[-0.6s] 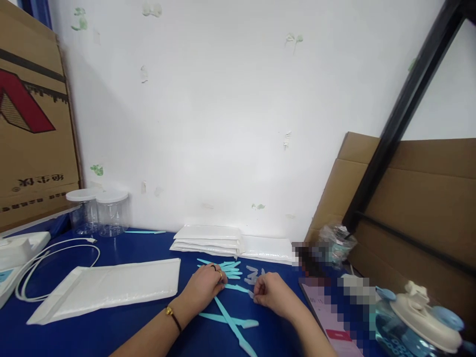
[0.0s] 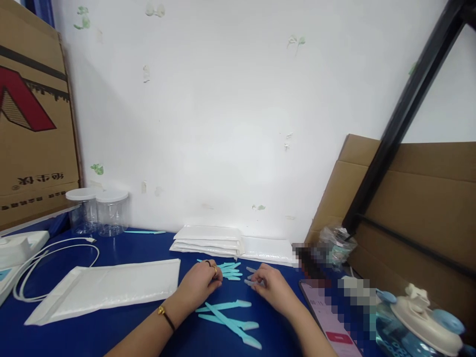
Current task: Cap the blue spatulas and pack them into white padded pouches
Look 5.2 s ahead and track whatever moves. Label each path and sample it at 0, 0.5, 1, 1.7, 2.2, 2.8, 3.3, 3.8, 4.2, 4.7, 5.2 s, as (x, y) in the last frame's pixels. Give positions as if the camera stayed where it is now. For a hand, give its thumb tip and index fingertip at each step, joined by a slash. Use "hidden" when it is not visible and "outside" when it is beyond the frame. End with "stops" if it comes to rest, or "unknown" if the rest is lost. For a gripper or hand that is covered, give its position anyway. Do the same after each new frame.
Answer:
blue spatula: hidden (224, 273) (234, 280) (229, 289) (227, 310) stops
blue spatula: hidden hidden hidden hidden (227, 273) (230, 290) (226, 289) (227, 288) (228, 289) stops
clear plastic cap: hidden hidden hidden hidden (263, 288) (252, 294) (254, 307) (253, 299) (249, 294) stops
left hand: (220, 285)/(223, 286) (216, 275)/(225, 270) (223, 279)/(236, 277) (223, 286)/(231, 288) (214, 277)/(215, 276) (219, 291)/(218, 291) (216, 290)/(215, 290) (217, 289)/(215, 289) (217, 289)/(215, 290) stops
right hand: (254, 288)/(251, 287) (254, 284)/(251, 288) (253, 285)/(250, 285) (246, 293)/(243, 295) (273, 278)/(268, 277) (256, 299)/(253, 295) (255, 311)/(255, 300) (255, 306)/(253, 295) (253, 301)/(252, 298) stops

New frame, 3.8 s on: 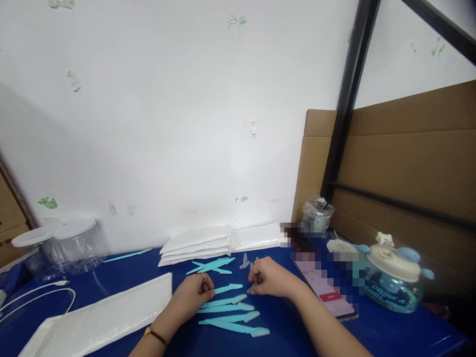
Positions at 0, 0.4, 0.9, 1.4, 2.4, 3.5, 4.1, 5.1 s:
blue spatula: (220, 290) (221, 291) (220, 292) (221, 294) (225, 300) stops
blue spatula: hidden hidden hidden hidden hidden (216, 275) (219, 285) (217, 294)
clear plastic cap: hidden hidden hidden hidden (252, 269) (237, 276) (235, 282) (236, 288)
left hand: (213, 293)/(212, 293) (213, 293)/(212, 294) (212, 294)/(212, 295) (213, 296)/(213, 297) (210, 277)/(221, 272) (212, 278)/(220, 274) (218, 283)/(217, 284) (206, 275)/(208, 279)
right hand: (252, 297)/(249, 287) (250, 293)/(249, 290) (247, 296)/(249, 291) (249, 296)/(247, 290) (262, 266)/(252, 266) (243, 277)/(241, 278) (241, 283)/(239, 283) (246, 271)/(243, 272)

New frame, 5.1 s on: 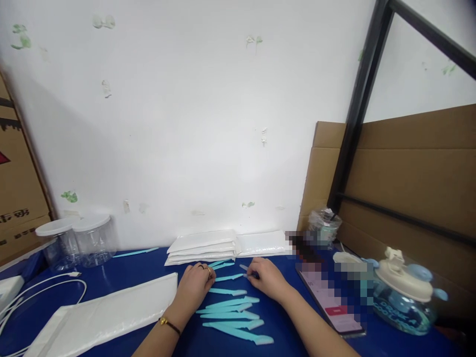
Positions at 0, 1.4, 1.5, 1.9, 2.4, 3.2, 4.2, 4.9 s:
blue spatula: (222, 279) (228, 290) (228, 290) (228, 290) (228, 290) (228, 290) (228, 290) hidden
blue spatula: hidden (222, 275) (220, 280) (219, 278) (221, 278) (222, 286) (222, 286) hidden
blue spatula: hidden (218, 262) (218, 262) (218, 262) (218, 262) (217, 275) (224, 274) hidden
clear plastic cap: hidden hidden hidden (243, 268) (242, 272) (237, 277) (237, 277) hidden
clear plastic cap: hidden hidden hidden hidden hidden (259, 275) (247, 267) hidden
left hand: (212, 277)/(214, 281) (216, 280)/(220, 276) (214, 281)/(218, 278) (214, 279)/(214, 281) (218, 277)/(217, 281) (204, 276)/(207, 276) (215, 277)/(215, 279) (226, 339)/(228, 284)
right hand: (251, 277)/(248, 277) (251, 279)/(244, 278) (254, 281)/(247, 278) (244, 267)/(249, 266) (239, 272)/(243, 271) (263, 274)/(263, 275) (247, 267)/(250, 264) outside/(230, 283)

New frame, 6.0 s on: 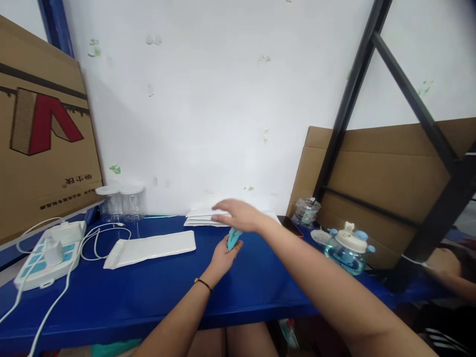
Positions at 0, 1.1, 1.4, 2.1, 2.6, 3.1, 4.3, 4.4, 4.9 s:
white padded pouch: (151, 248) (151, 248) (148, 249) (201, 224) (219, 233) (219, 257) (235, 243) (235, 243) (246, 240)
bunch of blue spatulas: (234, 238) (262, 238) (264, 241) (276, 229) (261, 214) (265, 199) (284, 225) (273, 234) (257, 224)
left hand: (241, 242)/(239, 243) (217, 271)/(218, 244) (169, 257)/(174, 231) (194, 206)/(199, 209) (231, 236)/(225, 209) (218, 224)/(242, 241) (230, 223)/(243, 226) (232, 225)/(243, 226) (239, 228)/(243, 223)
right hand: (212, 221)/(211, 211) (257, 225)/(256, 233) (255, 232)/(255, 237) (269, 217)/(267, 227) (247, 217)/(247, 213) (250, 205)/(251, 208) (268, 220)/(256, 227) (250, 235)/(243, 238) (247, 242)/(238, 231)

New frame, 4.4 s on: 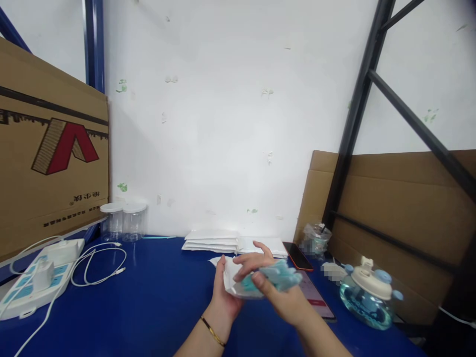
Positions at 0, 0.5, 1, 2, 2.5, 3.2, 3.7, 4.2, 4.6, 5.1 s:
white padded pouch: (234, 278) (247, 276) (234, 265) (231, 278) (260, 237) (263, 242) stops
white padded pouch: (211, 235) (211, 235) (211, 235) (211, 235) (211, 235) (211, 235) (207, 250) (225, 253) (210, 244) (148, 264)
bunch of blue spatulas: (274, 277) (258, 260) (238, 254) hidden hidden hidden hidden hidden hidden hidden
bunch of blue spatulas: hidden hidden hidden hidden hidden hidden hidden (255, 280) (242, 280) (235, 293)
left hand: (231, 255)/(244, 257) (240, 259)/(243, 254) (226, 256)/(230, 246) (226, 267)/(236, 260) (207, 242)/(214, 242) (199, 248)/(201, 246) (198, 241)/(198, 237) (220, 231)/(208, 219) (211, 217)/(203, 208) (192, 267)/(199, 239)
right hand: (248, 277)/(240, 279) (245, 283)/(236, 267) (245, 272)/(238, 244) (246, 280)/(239, 269) (285, 233)/(283, 228) (248, 233)/(248, 224) (236, 253)/(228, 249) (251, 311)/(248, 263) (241, 291)/(239, 273) (244, 299)/(237, 274)

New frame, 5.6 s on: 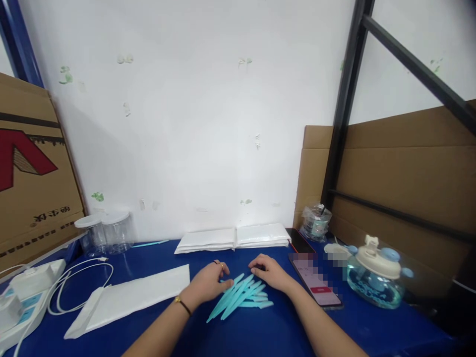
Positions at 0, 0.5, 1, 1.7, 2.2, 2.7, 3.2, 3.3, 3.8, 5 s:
blue spatula: hidden hidden hidden hidden (233, 272) (226, 263) hidden hidden hidden hidden
left hand: (229, 282)/(226, 274) (232, 265)/(231, 267) (230, 261)/(230, 264) (230, 267)/(226, 265) (230, 270)/(229, 274) (222, 262)/(222, 262) (235, 266)/(233, 271) (234, 267)/(232, 272) (232, 277)/(230, 273) (233, 280)/(232, 276)
right hand: (253, 269)/(249, 268) (240, 260)/(241, 268) (240, 259)/(243, 265) (246, 264)/(248, 264) (240, 269)/(241, 272) (250, 260)/(252, 262) (248, 267)/(252, 268) (249, 265)/(253, 265) (253, 264)/(257, 266) (254, 260)/(258, 265)

